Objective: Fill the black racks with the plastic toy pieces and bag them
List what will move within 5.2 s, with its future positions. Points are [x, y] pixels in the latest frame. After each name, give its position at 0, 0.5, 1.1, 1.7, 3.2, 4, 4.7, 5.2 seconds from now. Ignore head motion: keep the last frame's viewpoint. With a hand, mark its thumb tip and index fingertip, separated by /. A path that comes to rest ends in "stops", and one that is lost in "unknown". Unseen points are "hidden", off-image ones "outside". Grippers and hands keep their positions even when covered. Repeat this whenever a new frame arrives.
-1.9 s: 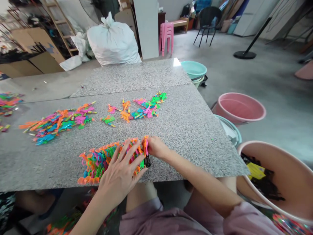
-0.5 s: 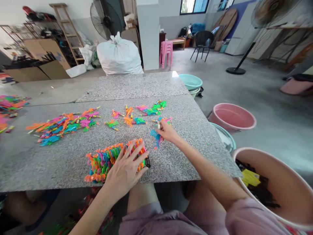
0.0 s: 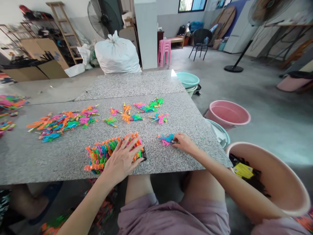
pink and blue toy bunch: [167, 140] [164, 159] [169, 195] [172, 202] [175, 192] [173, 179] [147, 150] [141, 148]
left hand: [142, 158]/[144, 146] [161, 166]/[154, 145] [163, 202]/[169, 192] [163, 209]/[171, 199] [169, 198]/[171, 190] [168, 183]/[160, 168] [141, 152]/[147, 137] [146, 151]/[145, 148]
right hand: [174, 145]/[175, 143] [168, 170]/[167, 176] [168, 196]/[176, 204] [167, 204]/[173, 217] [174, 189]/[175, 200] [163, 190]/[166, 188] [146, 158]/[146, 154] [151, 148]/[147, 141]

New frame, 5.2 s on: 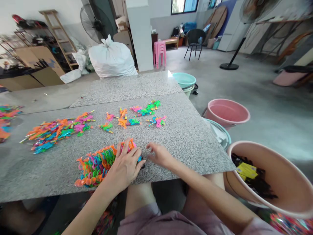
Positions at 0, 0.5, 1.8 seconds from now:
pink and green toy bunch: [160, 121] [160, 125] [137, 152]
left hand: [143, 159]/[142, 154] [140, 162]/[139, 158] [135, 165]/[137, 160]
right hand: [149, 153]/[145, 146] [158, 133]/[161, 131] [136, 155]/[133, 152]

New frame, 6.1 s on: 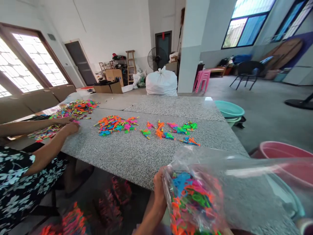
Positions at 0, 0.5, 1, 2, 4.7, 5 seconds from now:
black rack filled with colorful toys: [196, 206] [205, 210] outside outside hidden hidden
clear plastic bag: [220, 183] [229, 190] [195, 191] [196, 189] hidden hidden
left hand: [169, 172]/[168, 181] [184, 176]/[183, 184] [179, 213]/[175, 204] [170, 220]/[171, 234] [197, 193]/[197, 176] [214, 205]/[215, 183]

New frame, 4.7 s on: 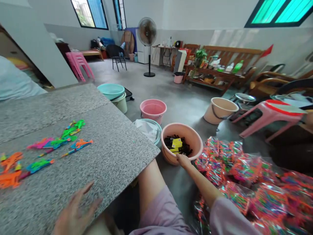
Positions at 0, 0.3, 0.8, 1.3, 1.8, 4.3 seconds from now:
peach basin of black racks: [181, 142] [181, 151] [181, 161] stops
black slotted rack: hidden hidden [182, 171] [153, 166] [68, 201] [69, 199]
left hand: [102, 195]/[97, 179] [117, 187]/[111, 169] [116, 185]/[110, 172] [83, 202]/[79, 184] [43, 218]/[36, 211] [47, 213]/[39, 208]
right hand: [178, 160]/[176, 157] [178, 176]/[177, 175] [187, 165]/[185, 164] [163, 151]/[163, 153] [111, 160]/[112, 153] unknown

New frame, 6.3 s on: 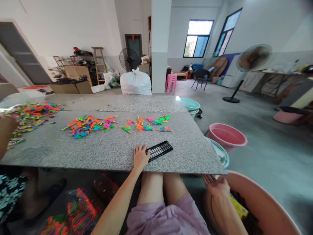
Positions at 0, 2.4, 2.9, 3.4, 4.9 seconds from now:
pile of colorful toy pieces: [90, 125] hidden [134, 128] [137, 126] [137, 126]
small pink toy piece: hidden hidden [85, 129] [96, 128] [111, 111]
green and orange toy bunch: hidden hidden [160, 143] [160, 143] [168, 141]

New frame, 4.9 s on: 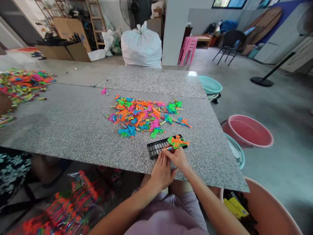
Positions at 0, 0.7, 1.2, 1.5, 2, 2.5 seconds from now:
green and orange toy bunch: [177, 142] [148, 151] stops
orange and blue toy bunch: [182, 122] [182, 122] [180, 125] [186, 125] [195, 143] hidden
left hand: [177, 170]/[170, 153] [174, 169]/[171, 153] [172, 169]/[171, 155] [172, 168]/[171, 155] [172, 169]/[172, 156] [173, 171]/[170, 161]
right hand: [163, 150]/[164, 150] [167, 142]/[165, 134] [179, 130]/[181, 127] [188, 121]/[190, 122] [203, 142]/[200, 141] unknown

